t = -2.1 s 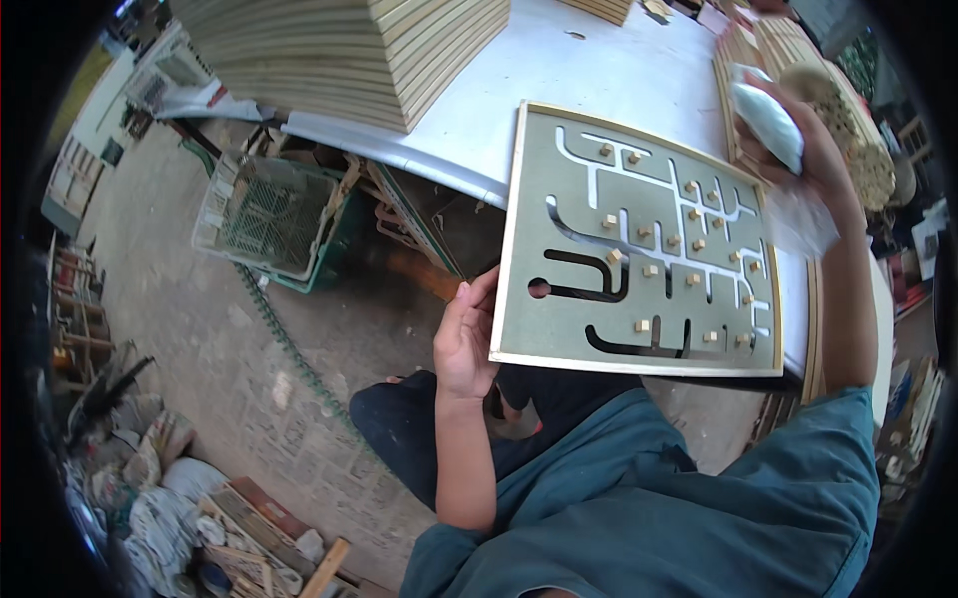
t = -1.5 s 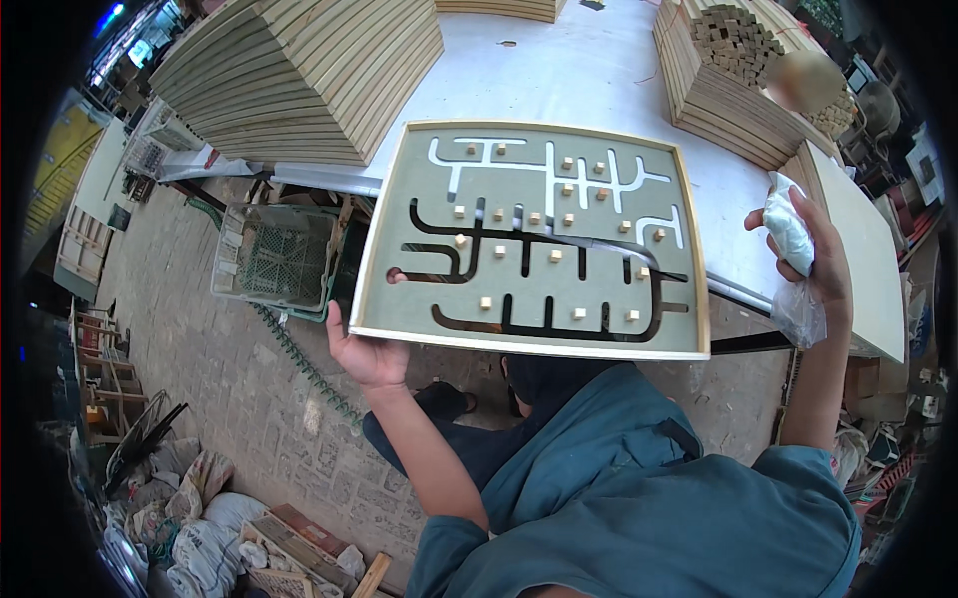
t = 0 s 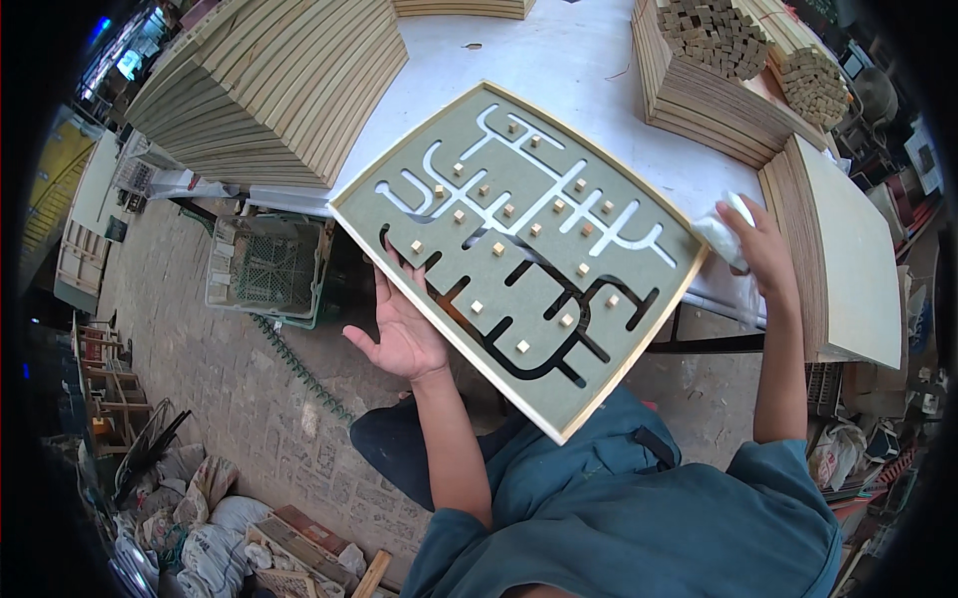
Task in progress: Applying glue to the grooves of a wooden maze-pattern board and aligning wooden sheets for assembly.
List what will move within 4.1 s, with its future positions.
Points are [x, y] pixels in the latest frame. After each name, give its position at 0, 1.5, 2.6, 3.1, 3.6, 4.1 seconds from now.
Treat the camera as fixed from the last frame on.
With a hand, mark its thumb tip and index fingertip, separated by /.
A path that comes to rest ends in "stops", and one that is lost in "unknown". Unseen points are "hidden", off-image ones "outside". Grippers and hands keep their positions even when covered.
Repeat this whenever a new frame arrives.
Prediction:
wood-framed green maze board: [521, 244] [500, 266] [492, 271] stops
plastic bag of white glue: [728, 232] [607, 81] [509, 79] [519, 78] [532, 77] [529, 79]
left hand: [336, 332]/[384, 252] [360, 334]/[424, 284] [355, 343]/[408, 298] stops
right hand: [722, 204]/[719, 206] [582, 52]/[589, 67] [491, 82]/[499, 57] [502, 82]/[506, 60] [511, 84]/[523, 54] [510, 85]/[521, 57]

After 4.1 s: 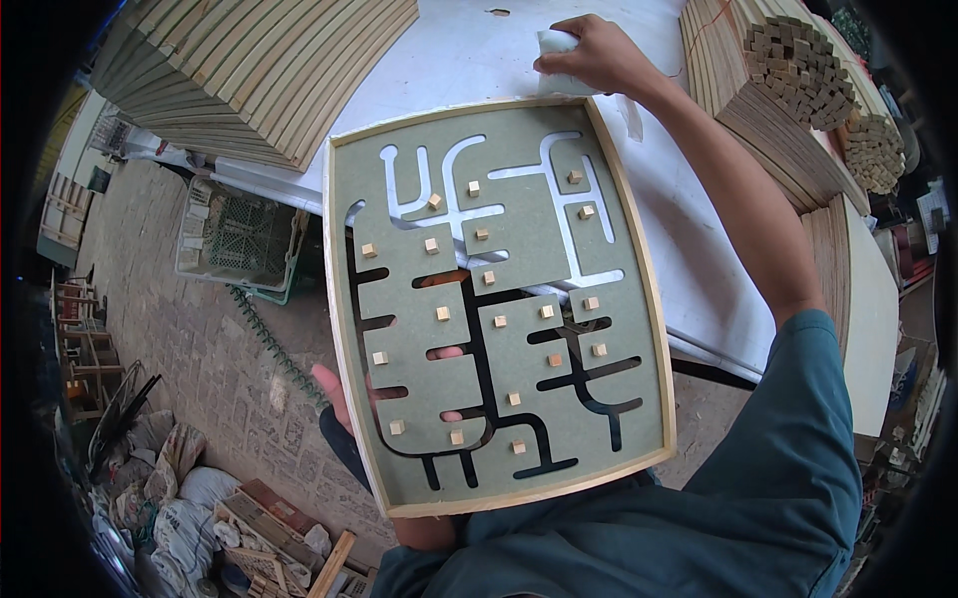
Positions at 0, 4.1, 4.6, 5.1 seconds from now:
plastic bag of white glue: [561, 63] [615, 74] [620, 79] [623, 83]
right hand: [539, 66]/[555, 34] [594, 71]/[616, 46] [597, 78]/[617, 59] unknown

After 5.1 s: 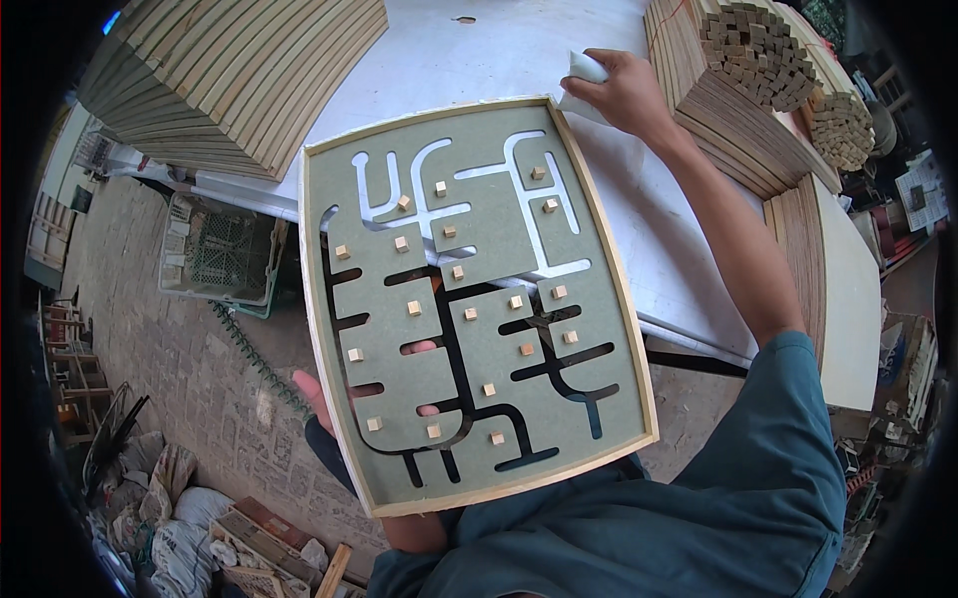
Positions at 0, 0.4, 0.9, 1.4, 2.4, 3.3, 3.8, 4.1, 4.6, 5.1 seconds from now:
plastic bag of white glue: [586, 81] [589, 85] [591, 88] [596, 94] [604, 108] [612, 124] [618, 130] [619, 134] [623, 143] [628, 150]

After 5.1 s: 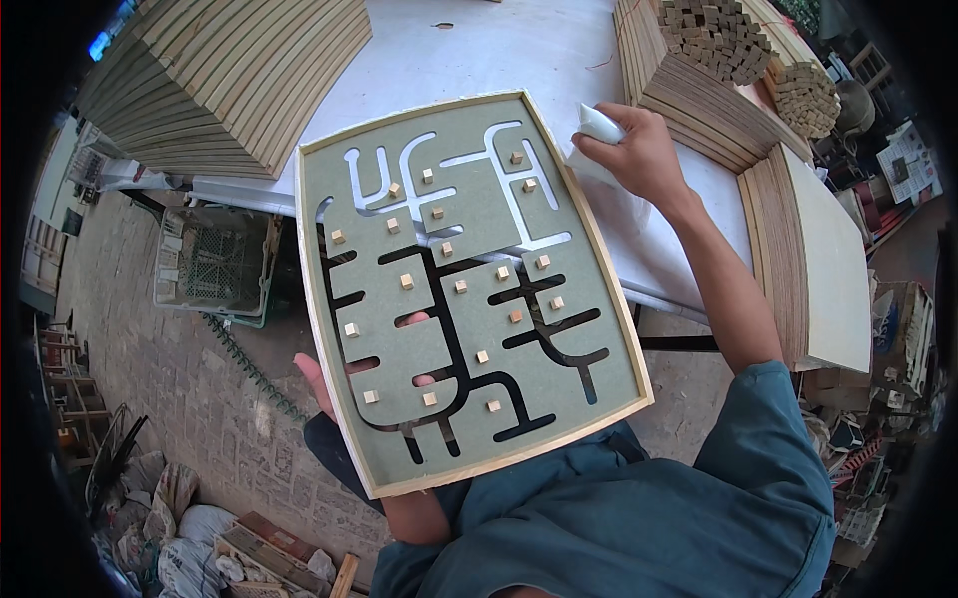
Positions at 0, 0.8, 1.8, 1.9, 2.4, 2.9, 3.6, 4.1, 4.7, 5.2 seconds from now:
plastic bag of white glue: [599, 133] [607, 148] [619, 170] [619, 172] [630, 189] [635, 207] [648, 231] [655, 249] [664, 268] [668, 282]
right hand: [578, 144]/[583, 124] [588, 157]/[593, 141] [598, 177]/[607, 172] [597, 180]/[606, 175] [609, 196]/[617, 193] [614, 215]/[621, 211] [628, 239]/[632, 230] [635, 259]/[639, 251] [643, 277]/[651, 275] [646, 294]/[650, 287]

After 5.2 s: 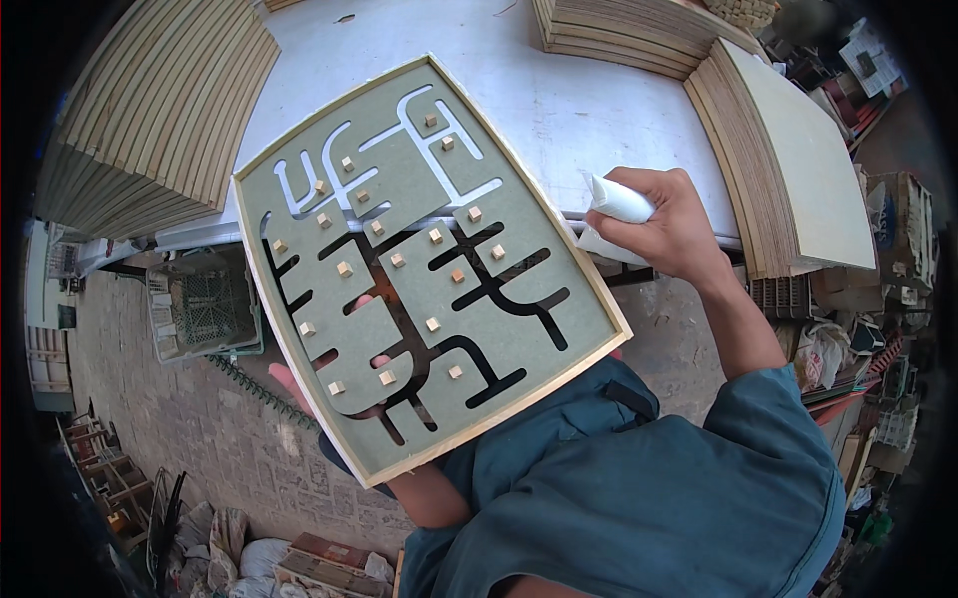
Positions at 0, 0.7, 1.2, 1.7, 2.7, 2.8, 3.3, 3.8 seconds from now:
plastic bag of white glue: [618, 205] [631, 226] [639, 240] [629, 225] [647, 251] [646, 254] [654, 268] [661, 281]
right hand: [596, 223]/[600, 215] [609, 242]/[613, 232] [617, 257]/[621, 246] [606, 236]/[614, 225] [624, 269]/[628, 254] [622, 272]/[626, 261] [634, 284]/[638, 274] [641, 301]/[640, 284]

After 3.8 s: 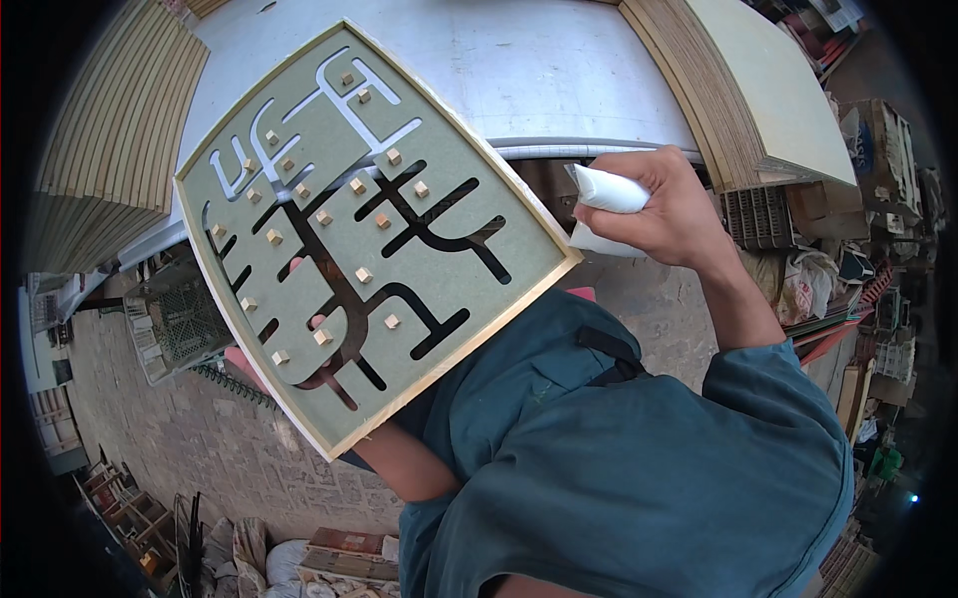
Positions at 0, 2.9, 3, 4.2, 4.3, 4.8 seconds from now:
wood-framed green maze board: [329, 208] [331, 210] [330, 210] [330, 206] [327, 210] [351, 139]
plastic bag of white glue: [609, 196] [592, 165] [593, 165] [643, 264] [652, 268] [674, 160]
left hand: [228, 358]/[256, 286] [231, 355]/[253, 282] [230, 356]/[252, 282] [233, 369]/[254, 272] [232, 369]/[252, 270] [261, 316]/[299, 203]
right hand: [589, 218]/[587, 203] [564, 183]/[573, 173] [563, 181]/[575, 173] [648, 220]/[625, 230] [655, 226]/[631, 236] [683, 127]/[654, 114]

